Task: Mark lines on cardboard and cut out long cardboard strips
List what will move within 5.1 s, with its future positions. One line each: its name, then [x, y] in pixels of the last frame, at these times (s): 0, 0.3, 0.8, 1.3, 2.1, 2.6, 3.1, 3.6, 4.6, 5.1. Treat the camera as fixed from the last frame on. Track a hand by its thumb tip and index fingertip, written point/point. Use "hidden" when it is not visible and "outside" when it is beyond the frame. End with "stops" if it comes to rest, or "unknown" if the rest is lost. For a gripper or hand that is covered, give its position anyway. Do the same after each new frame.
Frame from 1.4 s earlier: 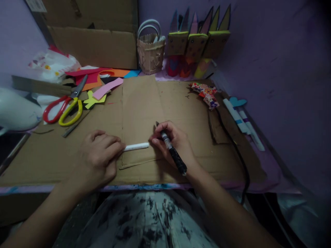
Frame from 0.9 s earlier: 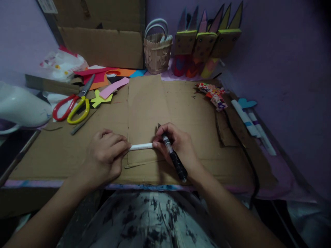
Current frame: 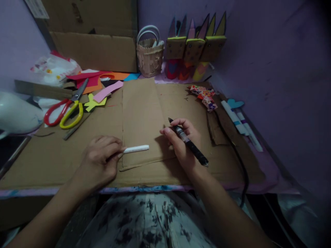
black pen: [188, 143] [187, 143] [187, 146] [159, 162] [160, 161] [160, 160] [196, 152] [215, 150] [191, 154] [191, 155]
white marker: [131, 149] [131, 149] [131, 150] [130, 150] [129, 151] [129, 151] [129, 148] [155, 142] stops
left hand: [121, 151]/[125, 153] [120, 151]/[126, 153] [119, 151]/[126, 153] [118, 152]/[127, 152] [119, 152]/[126, 151] [114, 155]/[127, 150] [118, 150]/[125, 148] [145, 143]/[152, 144] [139, 147]/[150, 144] [140, 147]/[149, 146]
right hand: [165, 128]/[171, 125] [163, 130]/[170, 126] [164, 129]/[171, 127] [146, 148]/[144, 150] [150, 149]/[145, 149] [146, 149]/[145, 148] [171, 134]/[178, 130] [192, 131]/[198, 129] [174, 139]/[176, 137] [174, 139]/[175, 138]

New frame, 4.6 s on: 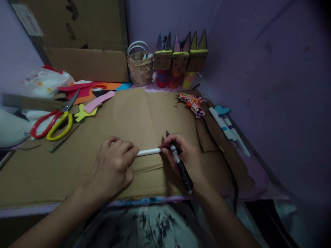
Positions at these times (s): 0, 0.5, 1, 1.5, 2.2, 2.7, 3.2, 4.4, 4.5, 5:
black pen: [179, 163] [179, 164] [185, 160] [184, 159] [181, 151] [166, 155] [165, 159] [179, 153] [171, 150] [162, 151]
white marker: [144, 152] [144, 152] [143, 152] [143, 152] [143, 153] [139, 154] [139, 154] [110, 161] [111, 162] [115, 162]
left hand: [127, 158]/[139, 153] [128, 158]/[138, 156] [128, 157]/[138, 156] [128, 157]/[138, 156] [127, 159]/[138, 156] [128, 159]/[138, 157] [130, 159]/[138, 158] [96, 162]/[106, 161] [97, 164]/[107, 161] [98, 168]/[112, 162]
right hand: [162, 148]/[164, 146] [162, 148]/[164, 147] [167, 145]/[170, 142] [168, 145]/[170, 142] [152, 152]/[149, 153] [142, 156]/[141, 158] [139, 159]/[138, 159] [150, 146]/[151, 139] [143, 148]/[143, 140] [138, 153]/[138, 145]

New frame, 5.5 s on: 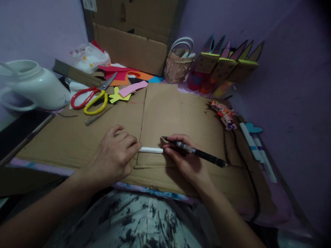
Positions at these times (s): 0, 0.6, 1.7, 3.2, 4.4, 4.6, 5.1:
black pen: [193, 150] [188, 152] [192, 146] [187, 154] [203, 147] [203, 147] [212, 150]
left hand: [127, 154]/[140, 148] [133, 149]/[140, 150] [134, 148]/[141, 148] stops
right hand: [165, 148]/[167, 140] [162, 149]/[163, 141] [170, 141]/[171, 135] [164, 150]/[164, 142] [175, 137]/[179, 132] [176, 138]/[179, 132] [184, 136]/[188, 131]

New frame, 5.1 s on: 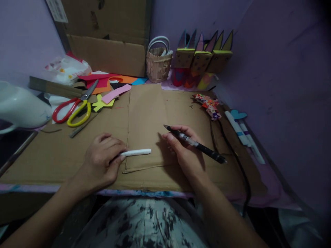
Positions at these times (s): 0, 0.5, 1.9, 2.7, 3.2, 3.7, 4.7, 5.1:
black pen: [194, 143] [220, 145] [198, 150] [211, 148] [198, 152] [199, 151] [198, 151] [178, 145]
white marker: [132, 152] [149, 148] [158, 149] [159, 148] [158, 148] [158, 149] [133, 151] [132, 152]
left hand: [123, 155]/[128, 152] [139, 150]/[143, 149] [153, 149]/[155, 149] [152, 149]/[156, 149] [151, 149]/[155, 149] [152, 149]/[155, 149] [124, 151]/[128, 151] [123, 154]/[127, 152]
right hand: [167, 134]/[171, 129] [190, 132]/[196, 128] [177, 145]/[177, 136] [187, 136]/[189, 132] [176, 145]/[176, 137] [177, 144]/[177, 137] [173, 141]/[174, 136] [155, 144]/[156, 136]

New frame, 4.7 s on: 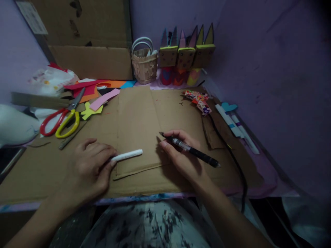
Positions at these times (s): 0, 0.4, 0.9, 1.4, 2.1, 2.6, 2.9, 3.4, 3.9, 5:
black pen: [188, 149] [167, 145] [163, 152] [162, 155] [161, 156] [161, 156] [169, 147] [178, 145] [173, 150] [176, 147]
right hand: [162, 142]/[163, 136] [144, 147]/[144, 139] [139, 153]/[139, 143] [140, 154]/[139, 146] [140, 153]/[138, 146] [140, 153]/[138, 146] [144, 142]/[148, 135] [155, 135]/[158, 129] [154, 139]/[154, 133] [154, 137]/[155, 132]

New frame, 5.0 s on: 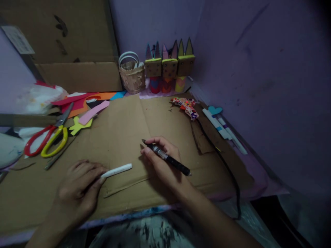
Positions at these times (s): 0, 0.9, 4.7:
black pen: [165, 157] [169, 167] [152, 139]
white marker: [112, 172] [94, 108] [82, 101]
translucent brownish ruler: [25, 121] [25, 121] [112, 142]
left hand: [101, 174]/[109, 172] [92, 113]/[90, 113] [89, 119]/[92, 132]
right hand: [143, 148]/[145, 143] [144, 148]/[145, 146] [129, 138]/[136, 136]

